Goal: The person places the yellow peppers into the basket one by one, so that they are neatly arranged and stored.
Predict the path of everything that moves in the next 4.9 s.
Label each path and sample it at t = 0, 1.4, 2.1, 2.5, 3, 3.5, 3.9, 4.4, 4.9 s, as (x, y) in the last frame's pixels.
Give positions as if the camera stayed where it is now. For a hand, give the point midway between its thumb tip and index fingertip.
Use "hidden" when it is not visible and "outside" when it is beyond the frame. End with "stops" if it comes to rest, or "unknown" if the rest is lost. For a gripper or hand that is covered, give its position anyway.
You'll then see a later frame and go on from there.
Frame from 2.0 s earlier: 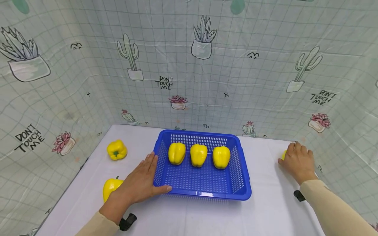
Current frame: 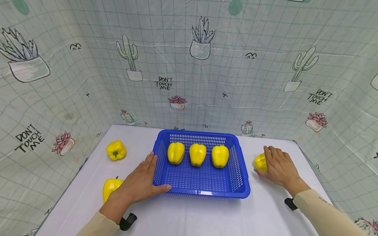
yellow bell pepper: (262, 163) (261, 164) (260, 163) (260, 160) (259, 155) (248, 146) (226, 145) (189, 155) (175, 164)
right hand: (260, 158) (261, 166) (260, 165) (260, 161) (260, 155) (248, 147) (227, 145) (191, 156) (177, 165)

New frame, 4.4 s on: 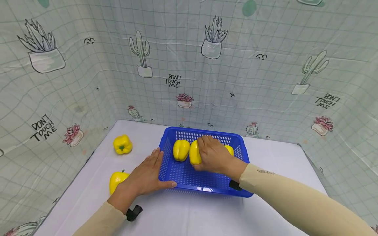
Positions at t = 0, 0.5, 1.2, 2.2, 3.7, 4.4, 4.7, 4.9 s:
yellow bell pepper: (196, 153) (181, 161) (175, 169) (174, 171) (176, 173) stops
right hand: (197, 154) (183, 162) (177, 169) (175, 163) (234, 152) (241, 171) (240, 173) unknown

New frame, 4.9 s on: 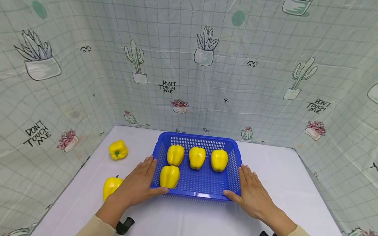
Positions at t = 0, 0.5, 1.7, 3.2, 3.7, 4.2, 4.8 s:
yellow bell pepper: (112, 187) (112, 187) (124, 180) (144, 150) (179, 156) (195, 164) (198, 174)
left hand: (164, 173) (138, 180) (126, 180) (146, 150) (181, 155) (195, 164) (198, 173)

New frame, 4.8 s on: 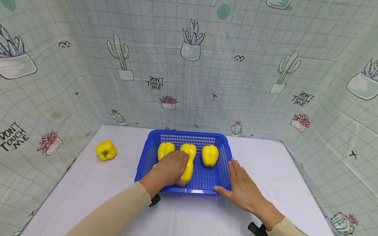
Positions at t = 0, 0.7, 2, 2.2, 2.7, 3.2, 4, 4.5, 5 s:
left hand: (189, 169) (189, 173) (190, 174) (190, 174) (189, 174) (190, 167) (124, 138) (115, 142) (113, 143)

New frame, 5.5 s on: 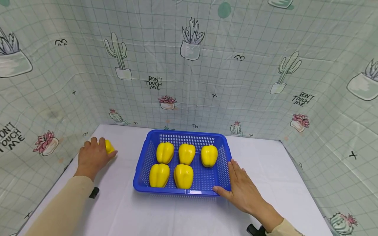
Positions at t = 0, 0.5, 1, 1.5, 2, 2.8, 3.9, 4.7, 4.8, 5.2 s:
yellow bell pepper: (108, 147) (110, 149) (118, 156) (118, 158) (118, 158) (115, 159) (114, 156) (113, 157) (114, 156) (116, 152)
left hand: (112, 147) (114, 150) (119, 158) (118, 158) (119, 158) (118, 156) (118, 156) (116, 157) (116, 155) (119, 151)

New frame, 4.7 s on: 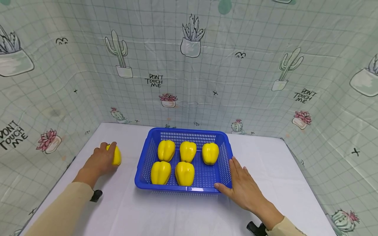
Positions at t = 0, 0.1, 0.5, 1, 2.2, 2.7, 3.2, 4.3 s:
yellow bell pepper: (115, 155) (115, 154) (118, 150) (125, 141) (193, 152) (205, 161) (213, 170) (215, 174)
left hand: (118, 155) (118, 153) (120, 149) (128, 141) (196, 151) (208, 161) (214, 169) (218, 173)

